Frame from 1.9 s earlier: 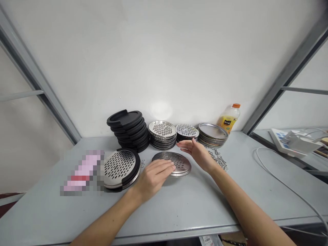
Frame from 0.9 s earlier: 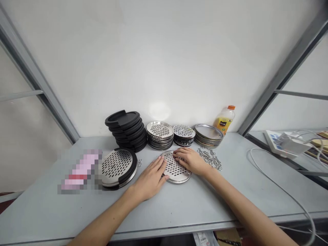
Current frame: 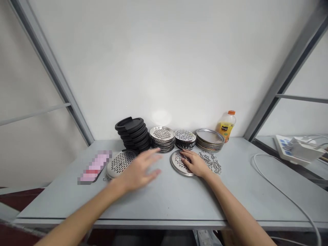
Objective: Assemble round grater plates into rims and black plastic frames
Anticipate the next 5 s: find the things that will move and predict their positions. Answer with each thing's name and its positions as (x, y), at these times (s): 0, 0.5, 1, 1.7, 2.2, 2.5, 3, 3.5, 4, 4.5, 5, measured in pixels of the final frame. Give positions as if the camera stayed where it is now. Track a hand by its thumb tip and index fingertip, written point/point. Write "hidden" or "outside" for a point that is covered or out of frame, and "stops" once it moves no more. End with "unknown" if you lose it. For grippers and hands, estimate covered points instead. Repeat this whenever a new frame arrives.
round steel case with perforated lid: (184, 163) (185, 162) (185, 162) (184, 162) (187, 160) (186, 159) (187, 157) (178, 161) (177, 162) (178, 163) (173, 166)
black plastic frame: (130, 124) (130, 124) (130, 125) (121, 147) (161, 163) (161, 163) (161, 164) (165, 168) stops
left hand: (159, 169)/(163, 155) (117, 134)/(120, 124) (118, 133)/(120, 128) (110, 159)/(116, 156) (155, 170)/(164, 171) (157, 174)/(168, 169) (156, 175)/(167, 171) (155, 175)/(167, 163) (162, 184)/(170, 166) (164, 184)/(169, 164) (163, 183)/(167, 159)
right hand: (182, 158)/(180, 152) (182, 158)/(180, 152) (182, 158)/(180, 152) (182, 158)/(180, 152) (184, 156)/(182, 152) (181, 166)/(180, 155) (186, 163)/(185, 154) (179, 173)/(175, 164) (176, 176)/(171, 166) (179, 163)/(179, 154) (175, 167)/(174, 158)

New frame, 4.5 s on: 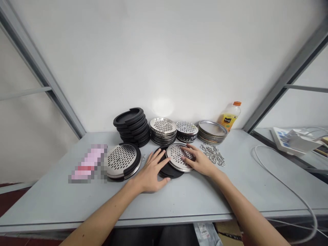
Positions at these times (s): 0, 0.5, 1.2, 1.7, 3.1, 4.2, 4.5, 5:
round steel case with perforated lid: (181, 156) (177, 161) (175, 160) (173, 159) (172, 159) (171, 162) (170, 162) (171, 147)
black plastic frame: (168, 165) (169, 164) (170, 164) (169, 163) (173, 162) (168, 165) (168, 165) (167, 151)
left hand: (168, 180)/(172, 158) (167, 179)/(170, 154) (167, 176)/(165, 151) (169, 173)/(158, 144) (170, 177)/(163, 150) (168, 178)/(164, 151) (170, 182)/(171, 158) (160, 154)/(164, 149)
right hand: (183, 157)/(181, 148) (179, 161)/(177, 151) (183, 159)/(181, 145) (187, 171)/(182, 147) (180, 173)/(177, 149) (182, 173)/(178, 150) (181, 171)/(177, 150) (187, 155)/(181, 144)

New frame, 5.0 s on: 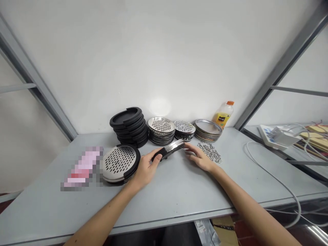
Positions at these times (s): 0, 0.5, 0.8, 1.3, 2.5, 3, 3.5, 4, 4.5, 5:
round steel case with perforated lid: (172, 147) (173, 145) (175, 151) (173, 153) (174, 157) (174, 159) (173, 157) (173, 157) (176, 156) (184, 144)
black plastic frame: (168, 151) (172, 153) (173, 154) (169, 154) (171, 158) (171, 160) (170, 158) (170, 158) (173, 158) (181, 153)
left hand: (162, 154)/(165, 149) (160, 153)/(162, 145) (167, 163)/(166, 147) (162, 162)/(169, 153) (162, 167)/(169, 152) (167, 172)/(170, 155) (171, 172)/(173, 155) (171, 172)/(172, 155) (167, 164)/(170, 153) (169, 169)/(166, 150)
right hand: (186, 154)/(180, 143) (185, 152)/(182, 146) (187, 153)/(185, 146) (183, 156)/(180, 143) (184, 159)/(176, 150) (185, 164)/(173, 154) (183, 164)/(175, 152) (182, 164)/(176, 152) (185, 158)/(182, 149) (195, 147)/(187, 145)

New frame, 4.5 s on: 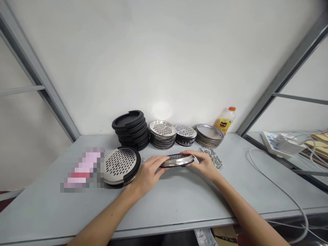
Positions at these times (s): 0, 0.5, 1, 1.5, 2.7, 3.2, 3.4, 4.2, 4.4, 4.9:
round steel case with perforated lid: (177, 160) (185, 149) (175, 155) (123, 156) stops
black plastic frame: (173, 163) (182, 157) (171, 165) (119, 163) stops
left hand: (167, 168)/(171, 157) (170, 174)/(167, 154) (160, 178)/(162, 166) (107, 173)/(119, 162) (102, 179)/(113, 165) (104, 181)/(114, 164) (113, 188)/(124, 170) (165, 165)/(167, 159) (165, 168)/(166, 159) (167, 170)/(167, 161)
right hand: (186, 163)/(183, 153) (196, 152)/(188, 150) (199, 153)/(184, 154) (199, 149)/(186, 154) (192, 152)/(180, 159) (190, 153)/(179, 159) (189, 152)/(179, 158) (181, 166)/(176, 153) (179, 171)/(174, 157) (178, 169)/(174, 157)

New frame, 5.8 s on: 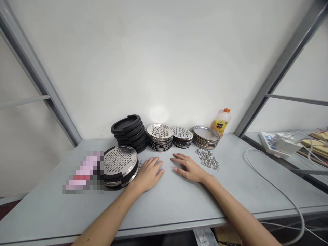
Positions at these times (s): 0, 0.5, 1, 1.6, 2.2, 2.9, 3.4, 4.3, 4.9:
perforated steel grater plate: (159, 131) (159, 131) (159, 131) (159, 131) (159, 131) (159, 130) (172, 142) (169, 165) (181, 131)
left hand: (163, 170)/(164, 164) (163, 171)/(164, 164) (163, 171)/(164, 164) (163, 171)/(164, 163) (163, 171)/(164, 163) (163, 171)/(164, 163) (157, 164)/(160, 153) (164, 165)/(164, 155) (163, 168)/(163, 154)
right hand: (175, 170)/(171, 159) (175, 170)/(171, 159) (175, 170)/(171, 159) (174, 169)/(170, 159) (170, 142)/(167, 137) (166, 135)/(164, 135) (189, 145)/(188, 145) (181, 175)/(179, 172) (193, 137)/(191, 137)

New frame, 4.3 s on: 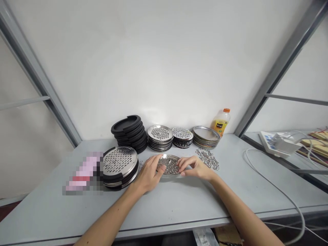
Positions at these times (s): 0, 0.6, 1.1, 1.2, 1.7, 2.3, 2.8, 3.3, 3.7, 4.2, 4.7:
perforated steel grater plate: (170, 165) (181, 131) (160, 130) stops
shallow round steel tray: (206, 133) (206, 133) (206, 133) (206, 133) (205, 133) (211, 128) (176, 156) (171, 168) (169, 168) stops
left hand: (165, 165)/(165, 155) (163, 168)/(163, 154) (164, 170)/(166, 162) (164, 171)/(167, 164) (165, 172)/(167, 166) (165, 172)/(167, 166) (170, 172)/(167, 153) (170, 180)/(173, 179) (169, 184)/(173, 178) (169, 183)/(173, 178) (169, 180)/(172, 175)
right hand: (182, 175)/(180, 172) (194, 137)/(192, 137) (160, 136)/(158, 137) (161, 137)/(159, 137) (203, 137)/(202, 134) (224, 130)/(222, 129) (191, 147)/(188, 147) (197, 142)/(196, 143) (198, 150)/(199, 152) (189, 144)/(186, 140) (185, 146)/(184, 135)

